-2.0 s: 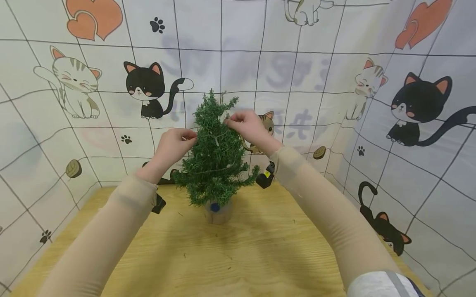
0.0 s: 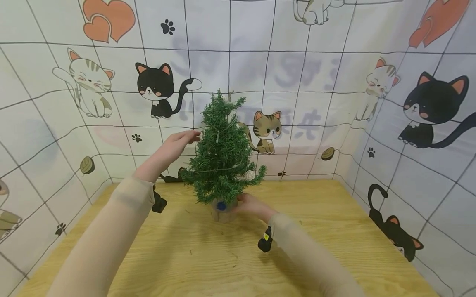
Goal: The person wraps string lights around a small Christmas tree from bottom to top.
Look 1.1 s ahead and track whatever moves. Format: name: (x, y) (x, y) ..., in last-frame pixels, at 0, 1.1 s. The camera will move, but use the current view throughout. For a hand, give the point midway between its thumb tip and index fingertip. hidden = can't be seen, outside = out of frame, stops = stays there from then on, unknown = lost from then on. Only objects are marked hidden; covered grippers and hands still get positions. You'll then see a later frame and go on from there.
left hand: (200, 132) (179, 168)
right hand: (234, 206) (224, 211)

